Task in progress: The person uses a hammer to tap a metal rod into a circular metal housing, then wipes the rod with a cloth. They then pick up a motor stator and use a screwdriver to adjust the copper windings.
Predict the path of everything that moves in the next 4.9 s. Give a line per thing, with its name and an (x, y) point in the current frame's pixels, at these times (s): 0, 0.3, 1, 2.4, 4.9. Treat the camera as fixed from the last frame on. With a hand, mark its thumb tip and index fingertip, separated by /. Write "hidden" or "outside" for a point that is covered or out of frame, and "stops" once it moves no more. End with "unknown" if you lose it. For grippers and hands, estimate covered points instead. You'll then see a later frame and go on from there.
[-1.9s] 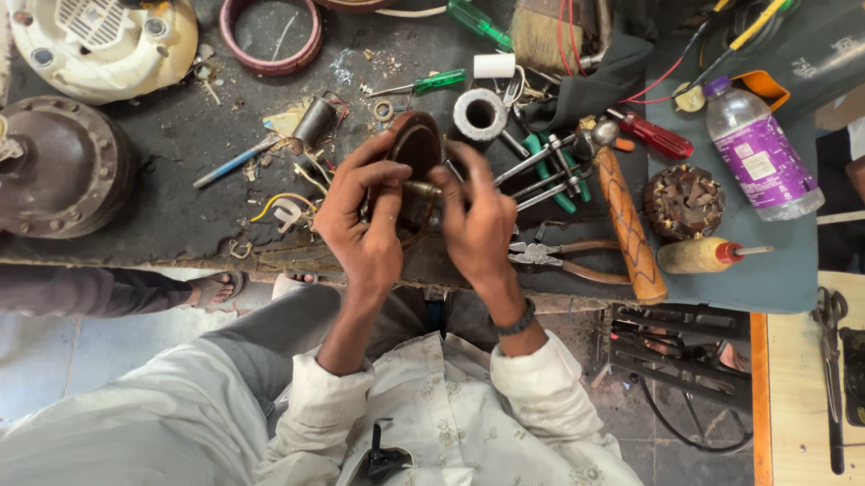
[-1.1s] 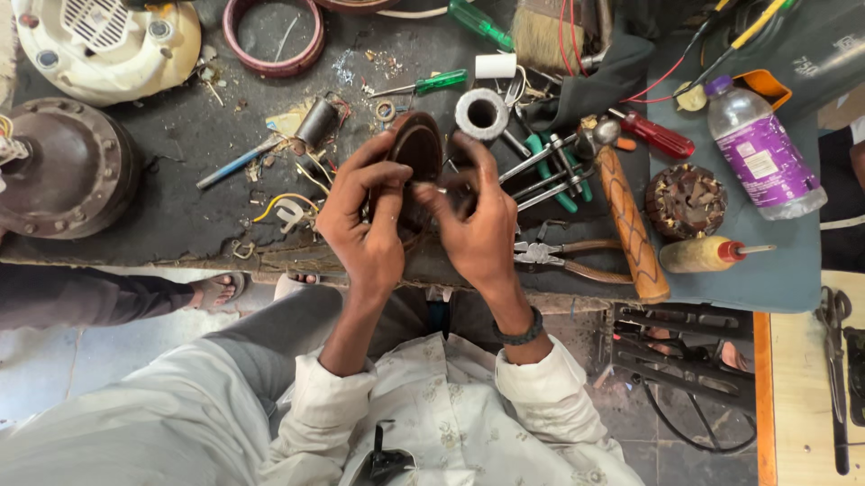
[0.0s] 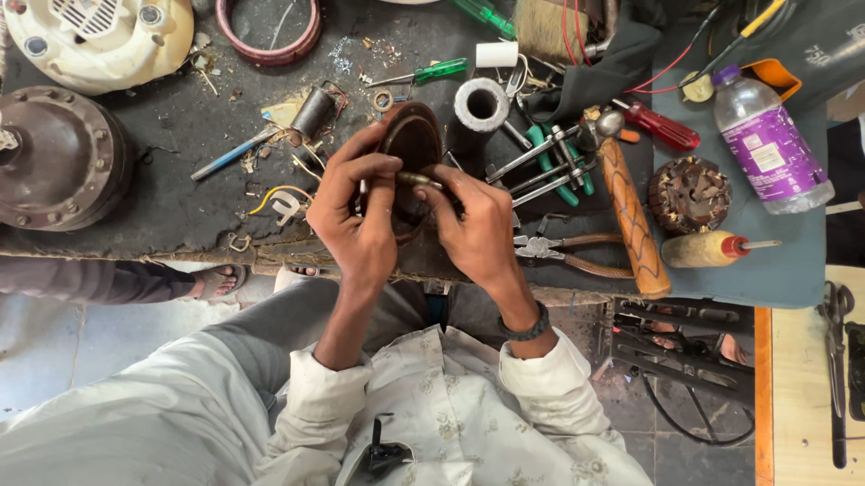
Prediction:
brown circular metal housing: (400, 167) (403, 183) (401, 186) (396, 192) (419, 213)
brass-coloured metal rod: (427, 182) (416, 185) (394, 182) (383, 168) (416, 202)
dark grey cloth: (595, 74) (595, 74) (595, 74) (595, 74) (484, 116)
left hand: (386, 173)/(389, 159) (369, 173)/(374, 166) (352, 195)/(352, 204) (405, 197)/(391, 161) (490, 3)/(479, 41)
right hand: (425, 185)/(431, 169) (443, 197)/(429, 174) (421, 195)/(403, 171) (406, 179)/(387, 151) unknown

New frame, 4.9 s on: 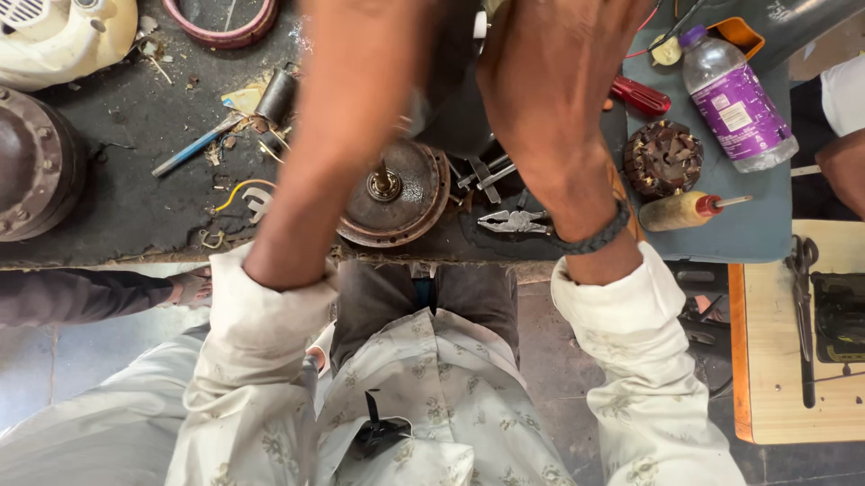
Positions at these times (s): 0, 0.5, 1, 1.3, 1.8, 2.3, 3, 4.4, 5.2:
brown circular metal housing: (389, 189) (389, 189) (389, 189) (389, 189) (376, 181) (359, 165) (355, 164) (335, 142) (384, 128)
brass-coloured metal rod: (384, 180) (384, 180) (384, 180) (384, 180) (384, 180) (387, 148) (415, 119) (383, 143) (405, 157)
dark grey cloth: (453, 81) (506, 29) (469, 77) (526, 98) (411, 136) (400, 126) (398, 151) (389, 157) (402, 195)

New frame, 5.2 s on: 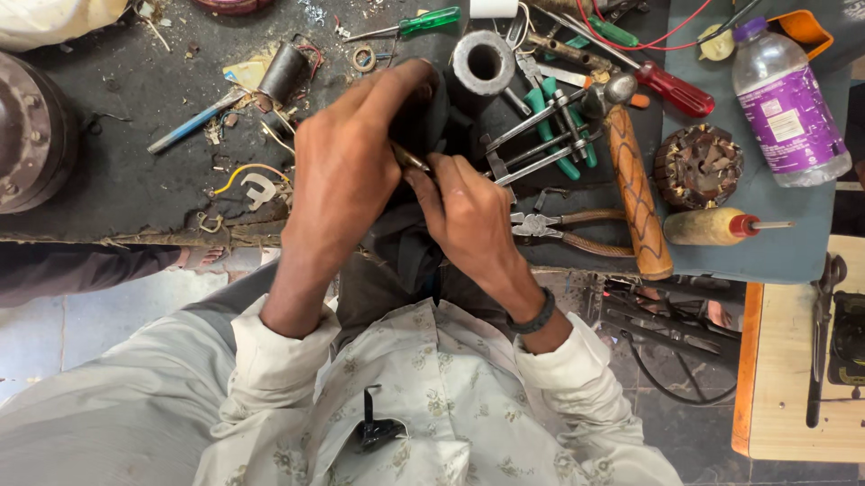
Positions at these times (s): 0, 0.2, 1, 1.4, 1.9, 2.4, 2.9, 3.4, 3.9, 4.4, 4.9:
brown circular metal housing: (399, 121) (405, 122) hidden hidden hidden hidden hidden (367, 90) (340, 104) (307, 111) (307, 111)
brass-coloured metal rod: (419, 165) (420, 166) (400, 159) (405, 165) (396, 142) (396, 150) (399, 141) (437, 156) (448, 155) (455, 167) hidden
dark grey cloth: (412, 189) (418, 191) (412, 182) (415, 170) (406, 167) (405, 164) (410, 164) (415, 172) (415, 172) (410, 157) (413, 163)
left hand: (380, 121)/(415, 59) (381, 128)/(416, 63) (386, 120)/(427, 64) (379, 113)/(428, 64) (374, 101)/(420, 59) (375, 104)/(418, 58) (377, 84)/(419, 42) (343, 73)/(354, 23) (308, 87)/(295, 53) (396, 195)/(389, 190) (395, 157)/(367, 122)
right hand: (415, 171)/(429, 158) (422, 174)/(432, 166) (404, 143)/(401, 179) (402, 128)/(402, 158) (402, 140)/(406, 171) (404, 144)/(407, 176) (415, 141)/(414, 176) (455, 169)/(436, 207) (473, 170)/(445, 208) (487, 169)/(443, 201) (436, 191)/(428, 223)

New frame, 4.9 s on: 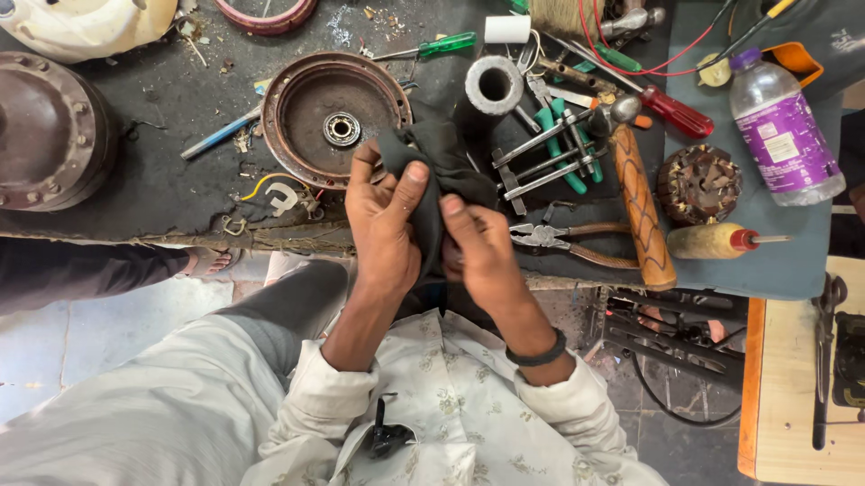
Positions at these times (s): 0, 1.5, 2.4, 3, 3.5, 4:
brown circular metal housing: (337, 121) (337, 121) (343, 138) (329, 121) (275, 82) (170, 100)
dark grey cloth: (432, 175) (419, 153) (596, 143) (589, 142) stops
left hand: (417, 169)/(392, 137) (465, 197)/(468, 175) (388, 209)/(369, 167) (375, 178)/(365, 150) (270, 127)/(267, 108) (201, 141)/(195, 122)
right hand: (454, 201)/(445, 232) (504, 181)/(542, 125) (533, 212)/(523, 164) (531, 209)/(522, 168) stops

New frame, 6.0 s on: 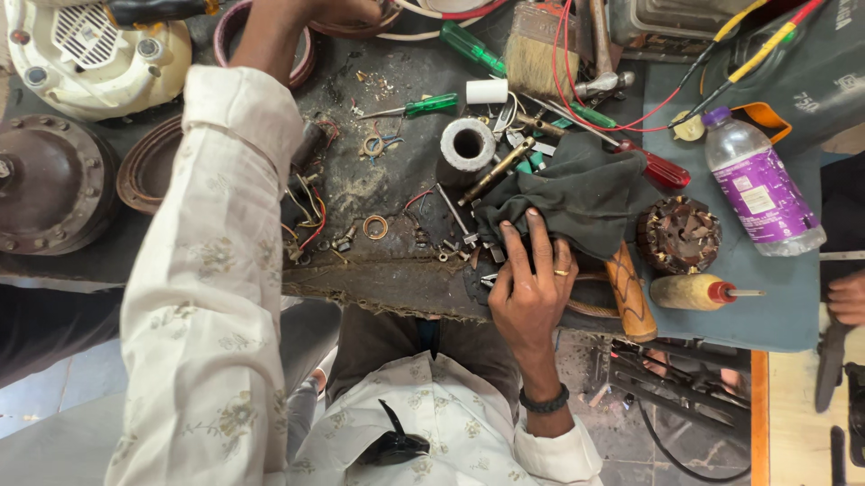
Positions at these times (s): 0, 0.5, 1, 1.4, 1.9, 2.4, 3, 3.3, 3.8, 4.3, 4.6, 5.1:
dark grey cloth: (570, 193) (567, 192) (572, 195) (571, 206) (579, 204) (558, 221) (653, 177) (607, 112) stops
motor stator with copper windings: hidden hidden (389, 119) (377, 233) (368, 239) (368, 239) (368, 239) (369, 239) (377, 237) stops
right hand: (515, 260)/(508, 224) (517, 262)/(510, 225) (510, 256)/(506, 228) (496, 257)/(500, 232) (544, 254)/(553, 230) (518, 312)/(565, 256) (637, 168)/(703, 149) (556, 187)/(571, 164) (460, 251)/(464, 241) (425, 247)/(410, 227) stops

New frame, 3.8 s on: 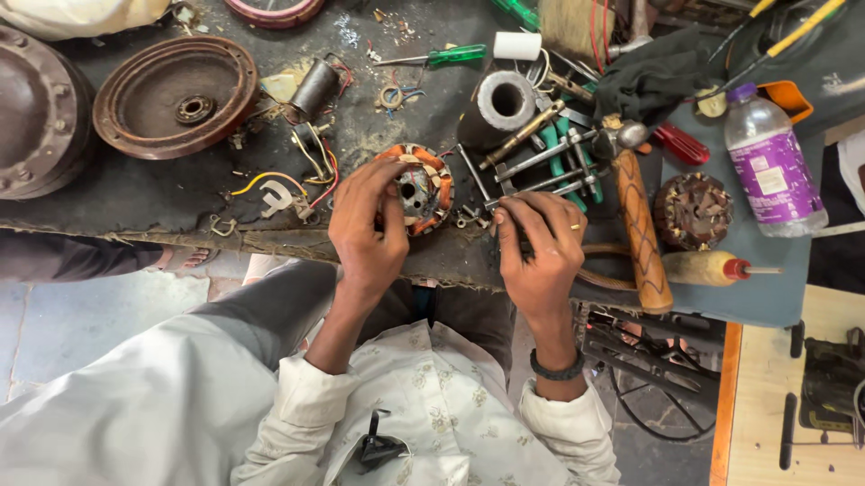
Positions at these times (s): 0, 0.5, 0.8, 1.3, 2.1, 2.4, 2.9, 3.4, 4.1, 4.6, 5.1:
left hand: (390, 186)/(396, 163) (403, 208)/(414, 168) (424, 201)/(418, 184) (393, 174)/(389, 166) (429, 207)/(428, 179) (413, 160)/(411, 151) (422, 163)/(413, 144) (419, 194)/(414, 182) (424, 211)/(408, 207) (421, 198)/(410, 191) (441, 208)/(427, 209)
right hand: (496, 211)/(503, 200) (459, 205)/(447, 182) (459, 206)/(447, 182) (458, 206)/(444, 183) (463, 203)/(453, 185) (464, 205)/(451, 187) (464, 204)/(452, 185) (461, 206)/(448, 185) (462, 208)/(451, 189) stops

